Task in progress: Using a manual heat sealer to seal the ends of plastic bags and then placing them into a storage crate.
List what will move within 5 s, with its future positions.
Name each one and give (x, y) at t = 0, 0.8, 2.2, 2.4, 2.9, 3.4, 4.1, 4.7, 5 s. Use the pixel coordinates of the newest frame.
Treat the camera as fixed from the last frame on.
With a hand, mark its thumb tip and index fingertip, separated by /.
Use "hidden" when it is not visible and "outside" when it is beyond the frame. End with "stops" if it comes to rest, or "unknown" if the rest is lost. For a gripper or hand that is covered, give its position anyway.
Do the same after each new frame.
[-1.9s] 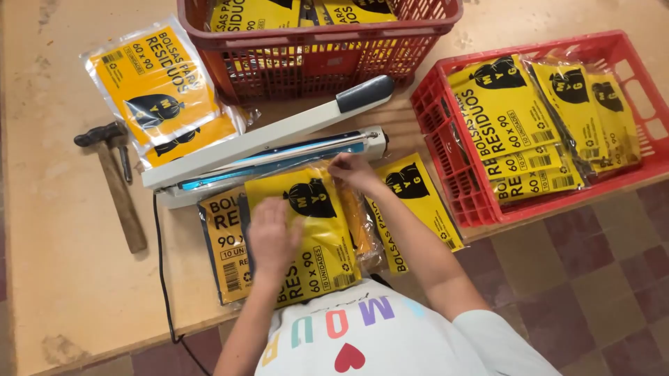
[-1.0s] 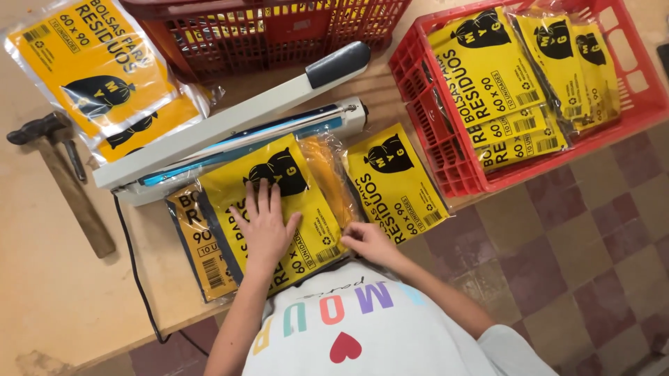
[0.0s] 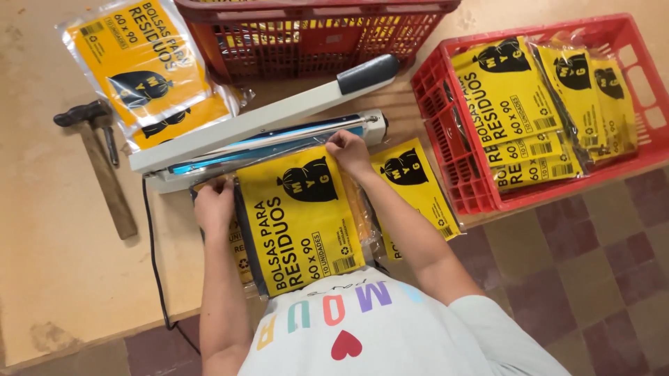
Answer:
yellow 60x90 trash bag pack: (299, 221) (294, 211) (292, 219) (290, 218) (288, 213) (336, 179) (589, 106) stops
yellow 60x90 trash bag pack: (412, 198) (412, 198) (412, 198) (412, 198) (412, 198) (412, 198) (389, 204) (387, 206) (401, 200)
white heat sealer with hinged arm: (267, 117) (266, 118) (260, 137) (259, 136) (267, 120) stops
left hand: (230, 181)/(227, 183) (216, 168)/(219, 171) (247, 189)/(232, 190) (248, 196)/(240, 195) (251, 208)/(244, 200) (321, 207)/(316, 209) (379, 213)/(377, 207) (352, 217)/(349, 207) (349, 226)/(338, 204)
right hand: (323, 145)/(326, 143) (269, 92)/(286, 84) (268, 125)/(299, 126) (269, 125)/(298, 125) (298, 148)/(293, 122) (409, 179)/(407, 164) (405, 179)/(412, 156) (394, 175)/(413, 163) (411, 178)/(422, 159)

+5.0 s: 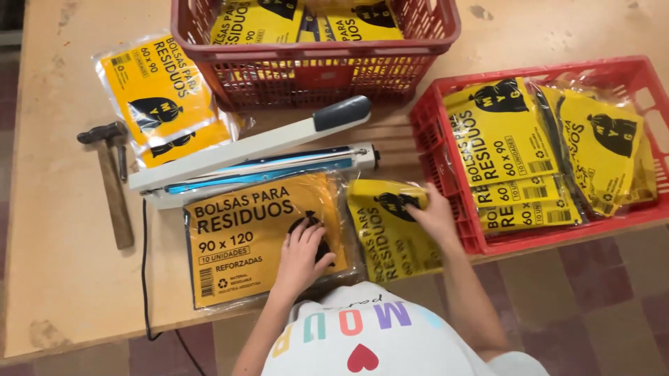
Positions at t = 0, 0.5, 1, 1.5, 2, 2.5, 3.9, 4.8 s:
yellow 60x90 trash bag pack: (397, 230) (331, 244) (290, 245) (290, 241) (285, 235) (285, 233) (283, 234) (298, 222)
white heat sealer with hinged arm: (251, 145) (251, 145) (251, 145) (251, 145) (251, 145) (251, 158) (250, 160) (247, 147)
left hand: (333, 255)/(325, 231) (276, 252)/(253, 214) (226, 211)/(231, 212) (221, 201)/(226, 203) (219, 187)/(221, 192) (216, 186)/(220, 191) (240, 218)/(234, 219) (255, 237)/(251, 236)
right hand: (402, 210)/(414, 192) (361, 236)/(381, 193) (321, 182)/(323, 179) (319, 181)/(322, 170) (303, 169)/(316, 169) (264, 139)/(287, 143) (264, 147)/(291, 149) (344, 218)/(342, 211)

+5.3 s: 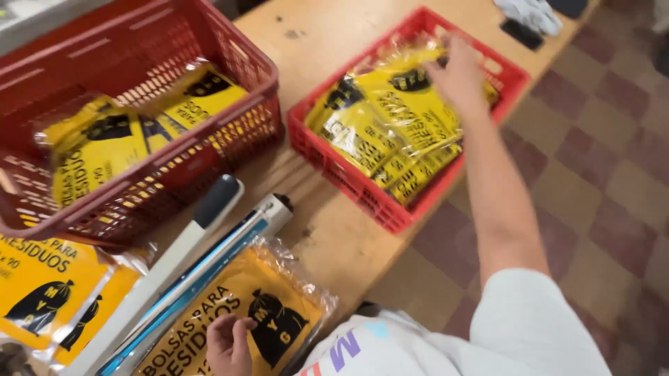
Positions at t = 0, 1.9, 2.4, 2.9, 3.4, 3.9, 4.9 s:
yellow 60x90 trash bag pack: (415, 99) hidden hidden hidden hidden (430, 97) (430, 97)
yellow 60x90 trash bag pack: hidden (223, 115) (210, 110) (161, 77) (160, 60) (268, 323) (272, 334)
yellow 60x90 trash bag pack: hidden hidden hidden hidden (78, 144) (236, 367) outside
right hand: (424, 63)/(438, 38) (197, 92)/(221, 101) (202, 104)/(206, 93) (150, 64)/(138, 36) outside (249, 312)/(252, 271) (276, 284)/(282, 263)

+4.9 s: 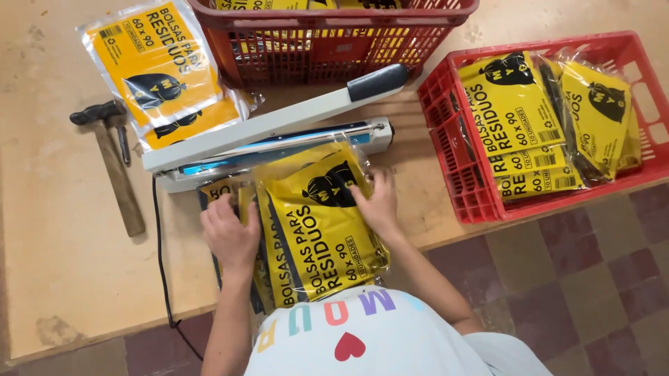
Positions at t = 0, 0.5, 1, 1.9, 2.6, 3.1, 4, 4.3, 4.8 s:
yellow 60x90 trash bag pack: (324, 225) (317, 220) (304, 217) (302, 213) (299, 217) (299, 219) (298, 218) (299, 213) (299, 212)
white heat sealer with hinged arm: (277, 120) (277, 120) (277, 120) (277, 120) (271, 142) (272, 141) (272, 140) (273, 139) (279, 121)
left hand: (250, 204)/(232, 199) (257, 197)/(259, 201) (236, 188)/(237, 189) (324, 202)/(310, 173) (316, 205)/(300, 173) (245, 211)/(236, 213) (243, 212)/(228, 212) (256, 214)/(236, 217) (252, 225)/(246, 226)
right hand: (349, 189)/(364, 175) (347, 162)/(347, 162) (336, 144)/(340, 146) (336, 146)/(336, 137) (283, 120)/(303, 126) (281, 128)/(305, 128) (281, 130)/(305, 128) (282, 125)/(302, 124) (328, 203)/(345, 181)

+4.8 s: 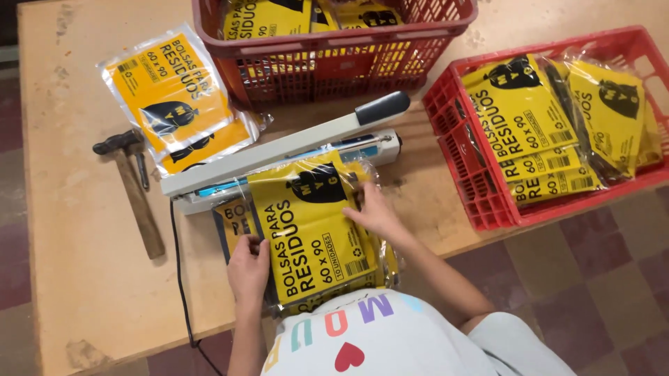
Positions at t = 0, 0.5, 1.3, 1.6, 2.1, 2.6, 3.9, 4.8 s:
yellow 60x90 trash bag pack: (311, 227) (306, 226) (509, 133) (551, 111) stops
yellow 60x90 trash bag pack: hidden hidden (331, 237) (328, 239) (322, 244) (316, 250) (310, 231) (307, 231)
white heat sealer with hinged arm: (287, 145) (287, 145) (287, 145) (287, 145) (287, 145) (287, 145) (282, 145) (278, 157)
left hand: (266, 242)/(260, 243) (256, 240)/(258, 244) (284, 242)/(280, 235) (285, 240)/(270, 233) (280, 236)/(270, 234) (269, 223)/(266, 225) (240, 190)/(241, 192) (279, 210)/(259, 212)
right hand: (340, 218)/(355, 195) (333, 223)/(344, 212) (585, 150)/(608, 120) (489, 148)/(494, 140) (345, 199)/(352, 193) (329, 192)/(332, 193) (285, 126)/(305, 120) (288, 144)/(312, 145)

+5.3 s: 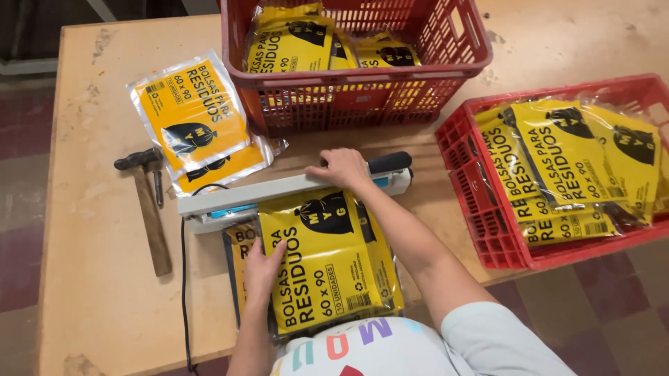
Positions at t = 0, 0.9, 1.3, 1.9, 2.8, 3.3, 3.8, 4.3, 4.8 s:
yellow 60x90 trash bag pack: (319, 259) (321, 247) (422, 220) (612, 170) stops
yellow 60x90 trash bag pack: (380, 254) (380, 254) (380, 254) (337, 271) (323, 295) (318, 270) (314, 269) (315, 262) (313, 261)
left hand: (289, 243)/(276, 240) (287, 269)/(286, 262) (288, 277)/(286, 271) (296, 278)/(279, 266) (277, 255)/(272, 247) (256, 225)/(262, 229) (254, 222)/(258, 223) (248, 222)/(252, 224) (266, 231)/(264, 231)
right hand: (306, 170)/(324, 169) (386, 247)/(383, 236) unknown

